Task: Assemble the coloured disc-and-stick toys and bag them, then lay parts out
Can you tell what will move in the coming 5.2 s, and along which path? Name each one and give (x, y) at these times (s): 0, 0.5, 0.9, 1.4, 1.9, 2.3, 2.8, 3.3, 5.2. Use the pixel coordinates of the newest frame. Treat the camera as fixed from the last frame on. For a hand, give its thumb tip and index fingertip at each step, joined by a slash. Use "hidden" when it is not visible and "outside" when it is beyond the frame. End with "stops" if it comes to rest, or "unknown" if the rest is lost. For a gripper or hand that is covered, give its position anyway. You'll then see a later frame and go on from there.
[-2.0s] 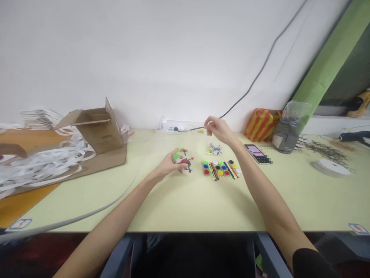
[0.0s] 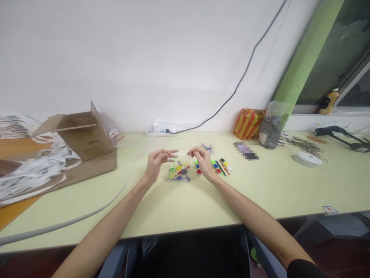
left hand: (170, 152)/(172, 158) (174, 152)/(169, 149) (180, 158)/(179, 159) (181, 160)/(182, 161) (179, 157)/(180, 160) (176, 153)/(177, 158) (174, 153)/(176, 155) (175, 153)/(176, 157) (161, 150)/(163, 150)
right hand: (194, 153)/(189, 156) (183, 157)/(183, 157) (183, 158)/(182, 160) (181, 159)/(182, 161) (183, 156)/(184, 159) (187, 153)/(188, 157) stops

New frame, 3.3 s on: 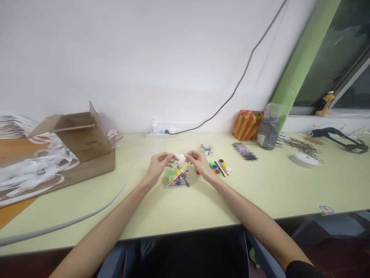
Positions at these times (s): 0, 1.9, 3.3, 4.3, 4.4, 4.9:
clear plastic bag of toys: (177, 174) hidden (193, 147) stops
green disc: (195, 163) (195, 163) hidden (179, 174) stops
green stick: hidden (202, 172) (202, 172) (203, 172) (203, 173) (198, 165)
left hand: (174, 154)/(176, 158) (161, 151)/(163, 151) (183, 169)/(187, 168) (181, 171)/(182, 175) (181, 171)/(182, 174) (183, 167)/(187, 157)

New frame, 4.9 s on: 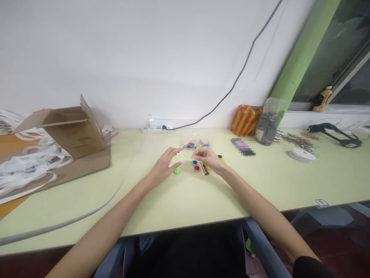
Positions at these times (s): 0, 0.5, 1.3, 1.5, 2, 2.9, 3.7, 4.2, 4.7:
green disc: (177, 171) (177, 171) (177, 171) (177, 172) (177, 171) (173, 162) (167, 160) stops
green stick: (197, 161) (181, 163) (177, 169) (177, 171) (177, 169) (177, 162) (164, 161) (164, 161) hidden
blue disc: (195, 162) (195, 162) (195, 162) (195, 162) (195, 162) (195, 162) (186, 167) (182, 168) (182, 169)
left hand: (181, 163)/(184, 153) (177, 164)/(170, 170) (174, 169)/(165, 176) (176, 171)/(165, 176) (175, 167)/(166, 174) (170, 160)/(162, 167) (182, 168)/(189, 166) (182, 168)/(183, 171) (182, 168)/(184, 171)
right hand: (193, 157)/(194, 159) (190, 154)/(187, 160) (184, 168)/(185, 165) (184, 170)/(185, 166) (183, 167)/(185, 164) (193, 154)/(191, 152) (203, 160)/(202, 162) (203, 164)/(202, 166) (204, 164)/(202, 165)

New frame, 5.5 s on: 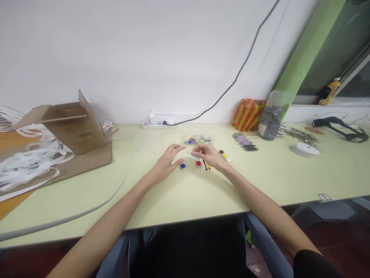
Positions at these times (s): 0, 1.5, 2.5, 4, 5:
blue disc: (183, 166) (183, 167) (174, 161) hidden hidden
blue stick: (194, 155) (183, 166) (177, 159) hidden (178, 157)
red disc: (198, 164) (198, 164) (198, 164) (185, 166) (185, 167)
red stick: hidden hidden hidden (203, 161) (185, 158)
left hand: (184, 159)/(188, 150) (181, 167)/(173, 170) (173, 160)/(167, 166) (186, 164)/(189, 166) (182, 161)/(172, 168)
right hand: (192, 154)/(193, 155) (191, 168)/(191, 164) (198, 155)/(197, 155) (206, 157)/(204, 161) (192, 152)/(193, 155)

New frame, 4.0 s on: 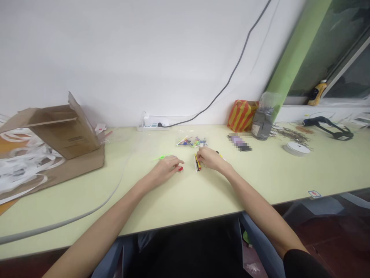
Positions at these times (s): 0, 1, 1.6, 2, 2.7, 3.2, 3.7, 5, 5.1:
red disc: (180, 168) (180, 169) (180, 169) (180, 169) (180, 169) (178, 165) (173, 164) hidden hidden
red stick: (198, 162) (180, 160) (180, 167) (180, 168) (179, 168) (179, 162) (176, 161) hidden hidden
white disc: (223, 160) (223, 160) (223, 160) (223, 160) (223, 160) (223, 160) (223, 160) (203, 150) (203, 151)
left hand: (181, 166)/(184, 168) (177, 163)/(167, 170) (179, 169)/(167, 175) (177, 172)/(168, 177) (177, 168)/(166, 176) (177, 165)/(171, 172) (172, 165)/(169, 168) (174, 160)/(176, 160) (175, 161)/(178, 161)
right hand: (202, 159)/(200, 162) (186, 154)/(188, 157) (186, 165)/(186, 162) (187, 166)/(185, 165) (186, 164)/(185, 161) (184, 159)/(185, 158) (199, 150)/(194, 150) (201, 151)/(201, 153) (196, 153)/(196, 154)

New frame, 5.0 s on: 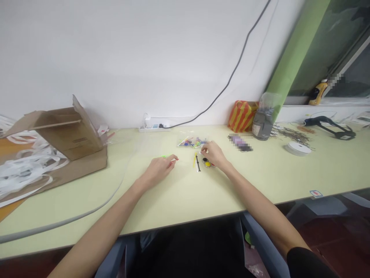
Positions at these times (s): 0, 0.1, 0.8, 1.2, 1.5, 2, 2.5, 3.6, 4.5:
white disc: (204, 151) (204, 152) (180, 169) stops
white stick: (197, 165) (197, 165) (196, 167) (195, 168) (191, 169) (181, 160) (180, 166) stops
yellow stick: (195, 161) (195, 161) (195, 161) (195, 161) (192, 159) (185, 156) hidden hidden hidden
left hand: (175, 161)/(177, 161) (177, 162)/(179, 161) (182, 170)/(183, 170) (180, 167)/(182, 165) (183, 167)/(186, 160) (180, 167)/(174, 174) (179, 170)/(171, 178) (177, 167)/(166, 174) (176, 167)/(164, 175)
right hand: (202, 152)/(202, 154) (197, 153)/(197, 155) (196, 163)/(196, 163) (195, 165)/(195, 167) (190, 168)/(192, 169) (189, 152)/(185, 158) (184, 162)/(186, 166) (185, 164)/(189, 169) (184, 165)/(191, 171)

